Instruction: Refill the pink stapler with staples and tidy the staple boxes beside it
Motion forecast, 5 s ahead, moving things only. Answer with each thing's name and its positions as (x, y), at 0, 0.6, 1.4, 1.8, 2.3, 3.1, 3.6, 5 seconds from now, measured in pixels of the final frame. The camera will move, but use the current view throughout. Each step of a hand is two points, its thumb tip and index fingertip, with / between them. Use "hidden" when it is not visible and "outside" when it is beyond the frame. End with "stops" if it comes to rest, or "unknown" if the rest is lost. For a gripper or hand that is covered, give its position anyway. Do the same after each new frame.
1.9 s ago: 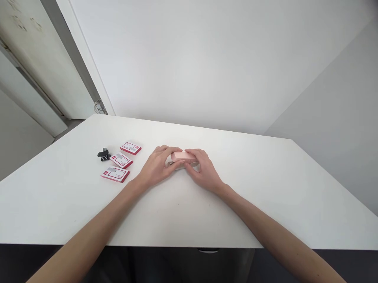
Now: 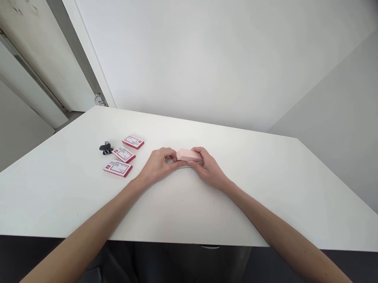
pink stapler: (188, 156) (189, 156) (190, 155) (192, 154) (191, 154) (190, 153) (191, 153) (202, 154)
red and white staple box: (133, 141) (133, 141) (133, 141) (133, 141) (133, 141) (133, 141) (136, 141) (186, 157)
left hand: (187, 161)/(179, 164) (187, 162)/(178, 165) (188, 163)/(185, 163) (188, 163)/(184, 161) (182, 157)/(180, 158) (152, 140)/(155, 136) (141, 143)/(130, 133) (186, 156)/(185, 147)
right hand: (190, 161)/(190, 154) (189, 161)/(190, 153) (190, 158)/(191, 152) (195, 151)/(191, 146) (211, 139)/(210, 136) (213, 146)/(214, 140) (215, 146)/(214, 140) (193, 159)/(190, 171)

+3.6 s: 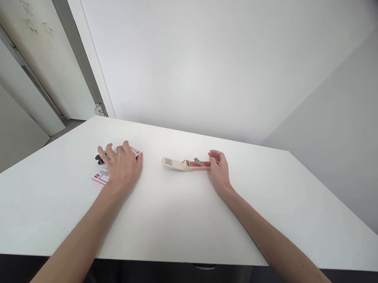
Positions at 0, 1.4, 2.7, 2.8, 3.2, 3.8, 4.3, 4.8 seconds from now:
pink stapler: (187, 165) (195, 168) stops
red and white staple box: (133, 153) (178, 171) (173, 172) (172, 172) stops
left hand: (139, 154)/(128, 144) (182, 168)/(181, 159) (174, 158)/(173, 157) (175, 159)/(173, 158) (178, 159)/(173, 157) stops
right hand: (210, 158)/(210, 153) (188, 171)/(185, 183) (181, 187)/(176, 171) (179, 188)/(181, 172) (179, 185)/(177, 182) (181, 182)/(178, 185) (179, 186)/(176, 187) (179, 185)/(176, 188)

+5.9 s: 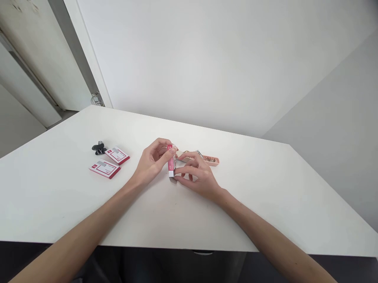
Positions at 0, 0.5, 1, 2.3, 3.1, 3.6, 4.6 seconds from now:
red and white staple box: (171, 160) (172, 162) (172, 162) (170, 153) (179, 154) (164, 142) hidden
left hand: (179, 149)/(173, 150) (180, 149)/(174, 151) (177, 148)/(174, 151) (166, 141)/(167, 136) (175, 150)/(179, 139) (163, 137)/(165, 129) (146, 152)/(150, 140)
right hand: (177, 177)/(174, 177) (177, 177)/(173, 178) (177, 177)/(174, 179) (177, 176)/(176, 176) (188, 161)/(188, 174) (190, 158)/(186, 168) (174, 187)/(174, 179)

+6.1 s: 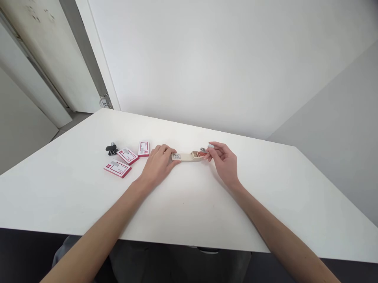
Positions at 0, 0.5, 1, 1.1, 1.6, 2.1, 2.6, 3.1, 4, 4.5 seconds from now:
pink stapler: (194, 156) (192, 155) (190, 155) (190, 156) (191, 156) (193, 156) (196, 157) (193, 161) (194, 155) (204, 158)
left hand: (179, 160)/(177, 155) (177, 159)/(175, 154) (178, 159)/(175, 154) (178, 159)/(175, 154) (178, 159)/(175, 154) (179, 160)/(177, 157) (184, 167)/(181, 162) (191, 175)/(186, 169) (178, 159)/(177, 150) (147, 163)/(146, 148)
right hand: (210, 148)/(209, 145) (210, 150)/(204, 149) (209, 151)/(202, 150) (208, 151)/(202, 150) (215, 147)/(208, 144) (221, 142)/(219, 143) (210, 147)/(207, 147) (196, 161)/(194, 154) (196, 161)/(195, 143) (190, 166)/(195, 142)

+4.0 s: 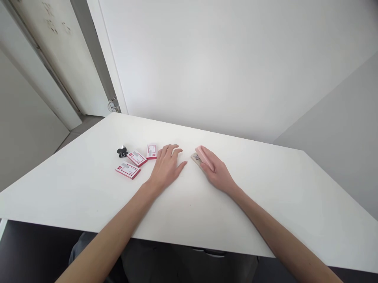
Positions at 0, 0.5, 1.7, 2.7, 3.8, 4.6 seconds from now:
pink stapler: (203, 158) (203, 160) (197, 165) stops
red and white staple box: (152, 151) (152, 151) (185, 171) hidden hidden hidden
red and white staple box: (137, 158) (137, 158) (180, 176) hidden hidden hidden
red and white staple box: (128, 170) (128, 170) (172, 182) (196, 168) (190, 172) (188, 173)
left hand: (185, 161)/(184, 152) (156, 164)/(155, 150) (184, 185)/(183, 162) (208, 178)/(195, 146) (190, 160)/(188, 149) (176, 165)/(176, 161)

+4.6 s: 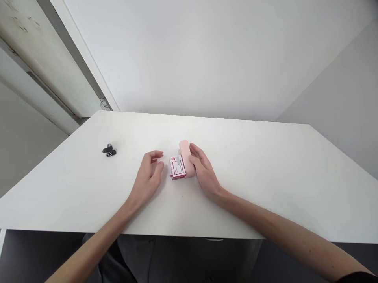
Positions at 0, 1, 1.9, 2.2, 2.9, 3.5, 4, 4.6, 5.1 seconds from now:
pink stapler: (187, 158) (186, 158) (185, 160) (186, 160) (185, 160) (183, 165) (190, 159) (235, 150) (271, 151)
red and white staple box: (177, 166) (177, 165) (176, 165) (176, 165) (176, 165) (176, 165) (178, 167) (227, 157) (261, 155)
black binder clips: (109, 150) (109, 150) (114, 151) (152, 152) (172, 154) (168, 158) (175, 154) (218, 145) (252, 143)
left hand: (163, 160)/(163, 155) (179, 176)/(173, 158) (124, 163)/(116, 147) (145, 171)/(148, 145) (157, 169)/(158, 146) (110, 163)/(111, 149) (103, 163)/(103, 151) stops
right hand: (191, 155)/(190, 142) (190, 155)/(188, 144) (192, 153)/(189, 144) (191, 153)/(189, 144) (189, 155)/(186, 145) (133, 191)/(122, 180) (140, 169)/(154, 153) (193, 153)/(203, 143) (228, 146)/(234, 140)

